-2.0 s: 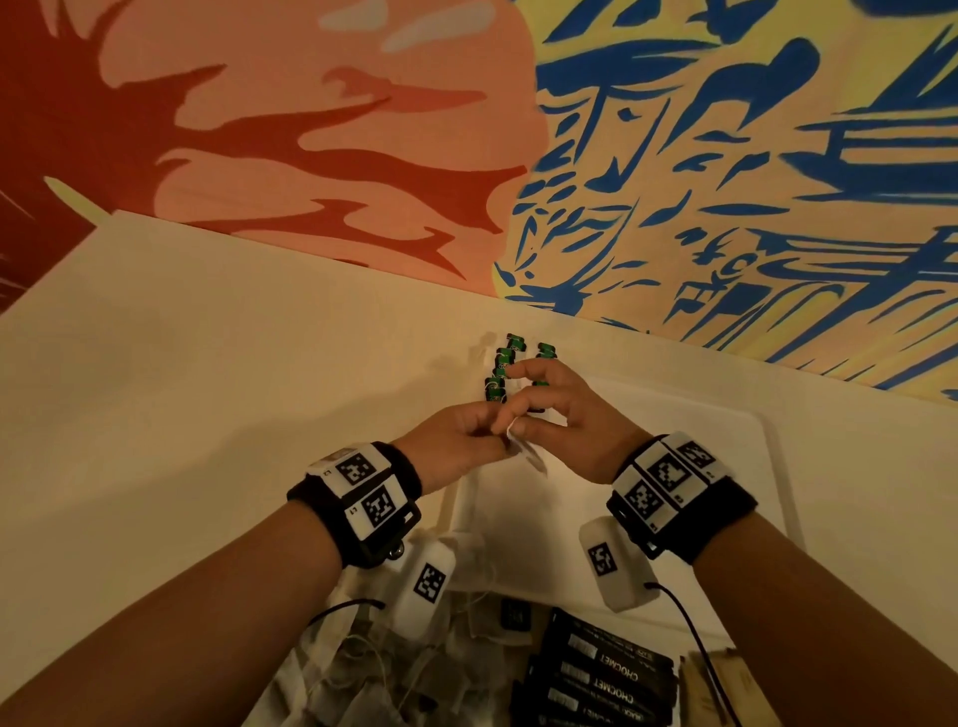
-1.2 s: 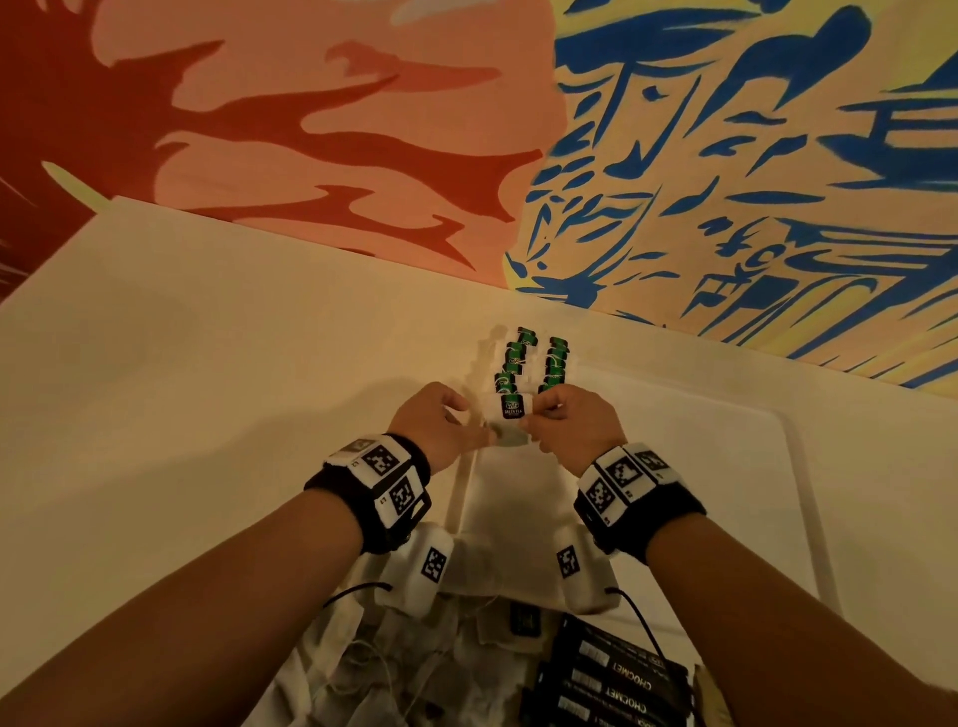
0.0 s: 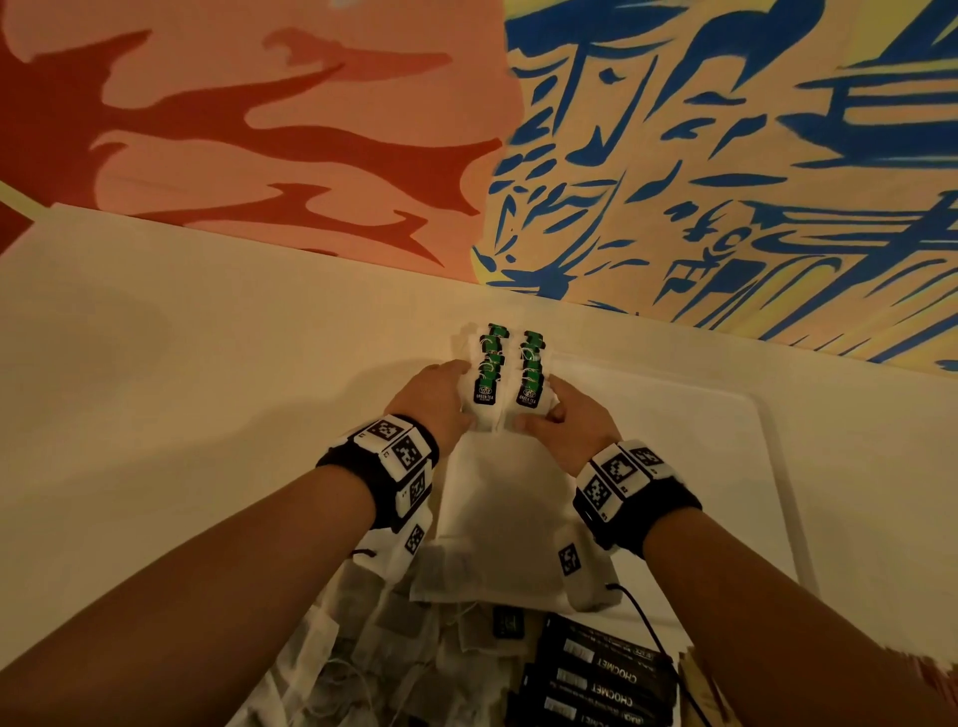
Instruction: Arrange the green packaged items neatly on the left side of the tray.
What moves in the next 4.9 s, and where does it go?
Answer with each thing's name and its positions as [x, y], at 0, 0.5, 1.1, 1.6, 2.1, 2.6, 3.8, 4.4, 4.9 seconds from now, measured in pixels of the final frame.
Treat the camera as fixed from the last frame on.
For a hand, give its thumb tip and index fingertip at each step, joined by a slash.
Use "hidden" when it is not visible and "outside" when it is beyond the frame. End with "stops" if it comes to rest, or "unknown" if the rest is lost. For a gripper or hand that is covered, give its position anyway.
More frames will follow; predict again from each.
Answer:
tea bag with green tag: hidden hidden hidden [472, 609] [481, 687] [478, 681] [496, 557] [524, 473] [533, 444]
bunch of green-tagged tea bags: hidden hidden hidden [414, 620] [413, 645] [433, 615] [407, 552] [422, 489] [426, 474]
left hand: [473, 417]/[465, 361] [434, 486]/[444, 459] [409, 649]/[383, 555] [410, 640]/[408, 616] [406, 648]/[400, 636] [424, 617]/[439, 584] [435, 539]/[430, 549] [440, 479]/[440, 484] [446, 466]/[448, 465]
right hand: [508, 416]/[521, 383] [512, 492]/[505, 473] [441, 581]/[454, 561] [461, 590]/[465, 580] [480, 670]/[474, 646] [467, 667]/[460, 629] [510, 506]/[487, 509] [534, 446]/[529, 445] [548, 430]/[524, 406]

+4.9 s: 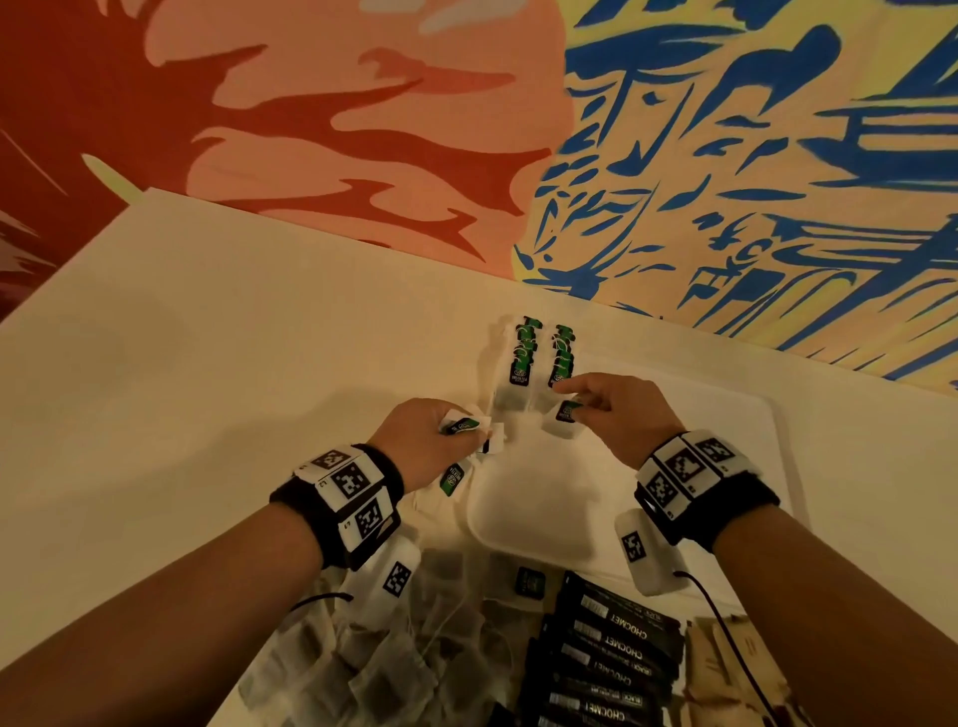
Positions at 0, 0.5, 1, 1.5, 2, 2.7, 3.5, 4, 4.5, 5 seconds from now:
tea bag with green tag: [563, 417] [554, 400] [556, 399] [561, 392] [561, 392] [561, 392] [561, 392] [561, 392] [561, 392] hidden
bunch of green-tagged tea bags: [465, 436] [465, 429] [473, 427] [493, 436] [455, 429] [464, 429] [465, 425] [440, 417] [454, 409] [445, 398]
tea bag with green tag: hidden hidden hidden [521, 435] [518, 424] [496, 433] [508, 429] [507, 420] [515, 452] [515, 405]
tea bag with green tag: hidden hidden hidden hidden hidden hidden hidden hidden [494, 423] [472, 407]
left hand: [484, 430]/[485, 431] [483, 422]/[485, 421] [495, 420]/[494, 417] [513, 434]/[519, 425] [473, 419]/[481, 415] [497, 427]/[483, 454] [502, 444]/[496, 436] [473, 427]/[464, 430] [473, 412]/[451, 430] [460, 400]/[444, 412]
right hand: [576, 408]/[555, 386] [562, 382]/[552, 376] [567, 369]/[559, 354] [521, 452]/[508, 409] [534, 431]/[516, 406] [492, 462]/[493, 434] [506, 435]/[493, 415] [526, 409]/[509, 392] [527, 441]/[525, 444] [531, 397]/[519, 392]

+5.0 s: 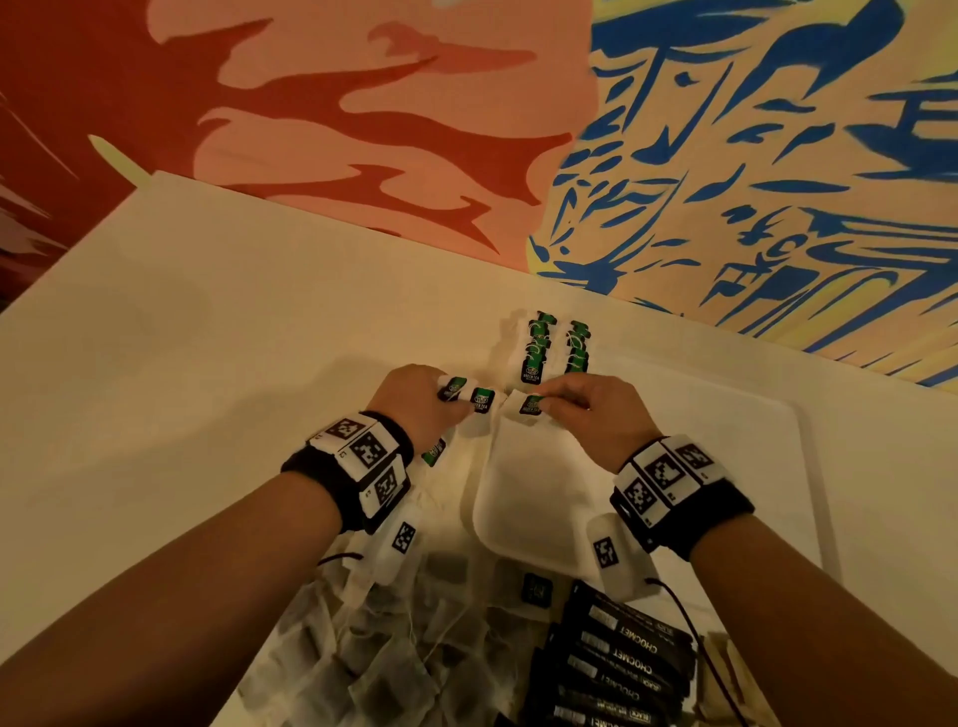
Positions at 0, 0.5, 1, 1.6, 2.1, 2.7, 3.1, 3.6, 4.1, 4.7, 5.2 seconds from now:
bunch of green-tagged tea bags: [454, 396] [437, 385] [468, 396] [479, 407] [487, 411] [481, 463] [455, 441] [443, 430] [479, 443] [493, 457] [486, 456]
tea bag with green tag: [481, 405] [466, 394] [498, 406] [563, 419] [564, 411] [560, 420] [557, 427] [557, 427] hidden hidden hidden
left hand: [468, 399]/[452, 411] [454, 387]/[442, 393] [487, 400]/[478, 406] [509, 408]/[482, 427] [519, 419]/[495, 428] [532, 430]/[520, 432] [465, 405]/[491, 391] [455, 393]/[463, 339] [501, 419]/[507, 375] [514, 434]/[520, 425] [516, 416]/[515, 416]
right hand: [543, 398]/[530, 392] [543, 376]/[531, 368] [527, 375]/[522, 360] [575, 405]/[564, 400] [573, 385]/[572, 372] [540, 396]/[538, 389] [545, 397]/[526, 392] [536, 379]/[523, 375] [520, 407]/[497, 358] [510, 409]/[525, 423] [531, 412]/[522, 388]

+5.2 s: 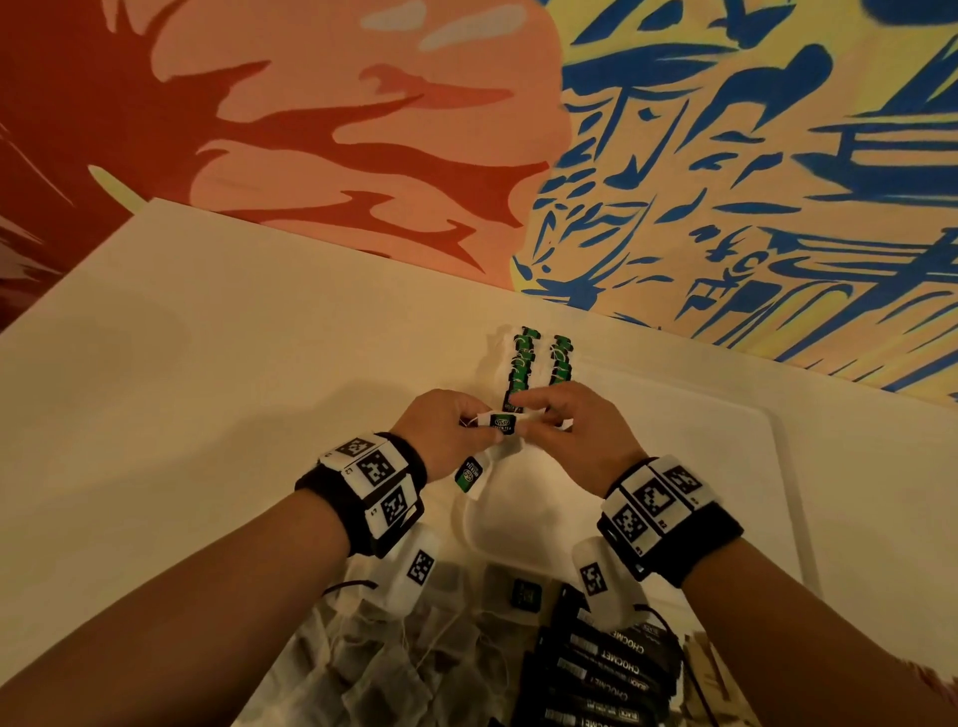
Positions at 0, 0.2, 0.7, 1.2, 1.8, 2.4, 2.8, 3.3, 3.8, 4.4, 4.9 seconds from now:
tea bag with green tag: [501, 424] [507, 423] [536, 429] [543, 431] hidden hidden hidden [545, 427] stops
tea bag with green tag: hidden hidden [456, 414] [460, 429] [508, 414] stops
left hand: [503, 425]/[502, 425] [505, 426]/[502, 425] [454, 419]/[480, 393] [459, 424]/[483, 392] [483, 424]/[497, 378] [517, 429]/[508, 433] [506, 436]/[478, 398] [514, 446]/[487, 380] [520, 442]/[495, 374] [447, 547]/[451, 532] [370, 713]/[381, 570]
right hand: [517, 421]/[508, 398] [526, 416]/[518, 413] [555, 421]/[551, 422] [557, 416]/[566, 413] [511, 424]/[519, 423] [523, 421]/[506, 412] [520, 412]/[511, 395] [542, 447]/[560, 418] [552, 442]/[553, 415] [524, 577]/[512, 567] [512, 599]/[510, 576]

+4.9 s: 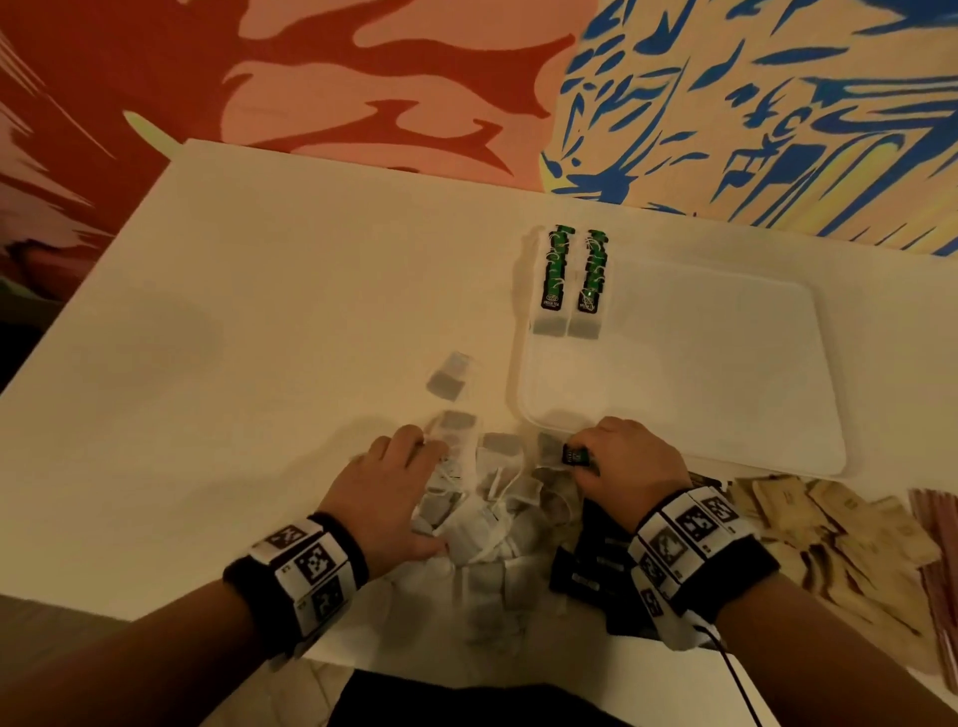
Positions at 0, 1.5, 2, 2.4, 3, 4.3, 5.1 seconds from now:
tea bag with green tag: [564, 451] [530, 453] hidden hidden hidden hidden hidden
bunch of white tea bags: hidden [470, 426] [492, 402] [486, 390] [507, 378] [484, 348] [496, 353]
left hand: [457, 544]/[451, 440] [477, 486]/[479, 391] [509, 435]/[517, 419] [514, 415]/[517, 396] [527, 359]/[532, 371] [496, 350]/[499, 346] [519, 356]/[518, 352]
right hand: [568, 456]/[564, 442] [522, 465]/[503, 447] [515, 427]/[513, 379] [509, 388]/[518, 348] [541, 377]/[517, 349] [601, 313]/[591, 308] [581, 408]/[599, 384]

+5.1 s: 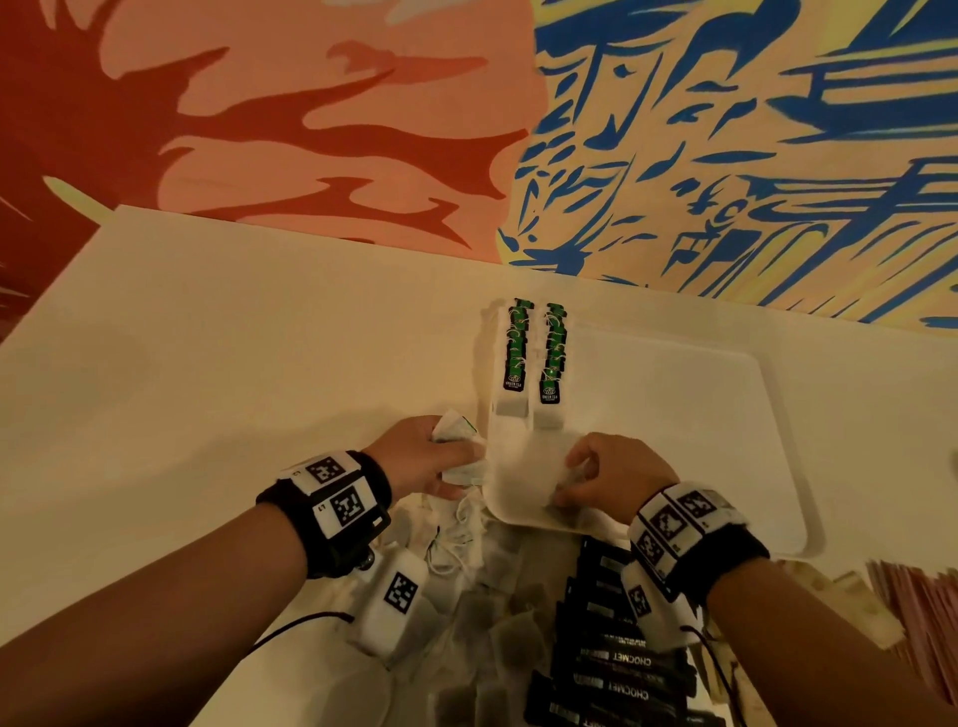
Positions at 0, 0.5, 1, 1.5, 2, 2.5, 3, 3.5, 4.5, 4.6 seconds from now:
bunch of white tea bags: [460, 447] [457, 448] [473, 441] [475, 433] [469, 450] [472, 430] [466, 419] [445, 426] stops
tea bag with green tag: [566, 496] [556, 481] [529, 424] [508, 442] [495, 460] [506, 447] [490, 435] [515, 433] [513, 405] [513, 405]
left hand: [484, 449]/[482, 444] [482, 447]/[477, 441] [503, 436]/[496, 432] [506, 454]/[500, 445] [496, 466]/[499, 465] [504, 449]/[500, 436] [487, 440]/[495, 411] [469, 421]/[466, 416] [460, 441]/[463, 413] [460, 444]/[462, 417]
right hand: [550, 498]/[566, 469] [551, 475]/[550, 458] [515, 430]/[537, 365] [514, 436]/[496, 392] [504, 463]/[479, 435] [506, 434]/[497, 401] [503, 443]/[495, 403] [528, 427]/[524, 421] [540, 413]/[539, 406] [540, 420]/[532, 413]

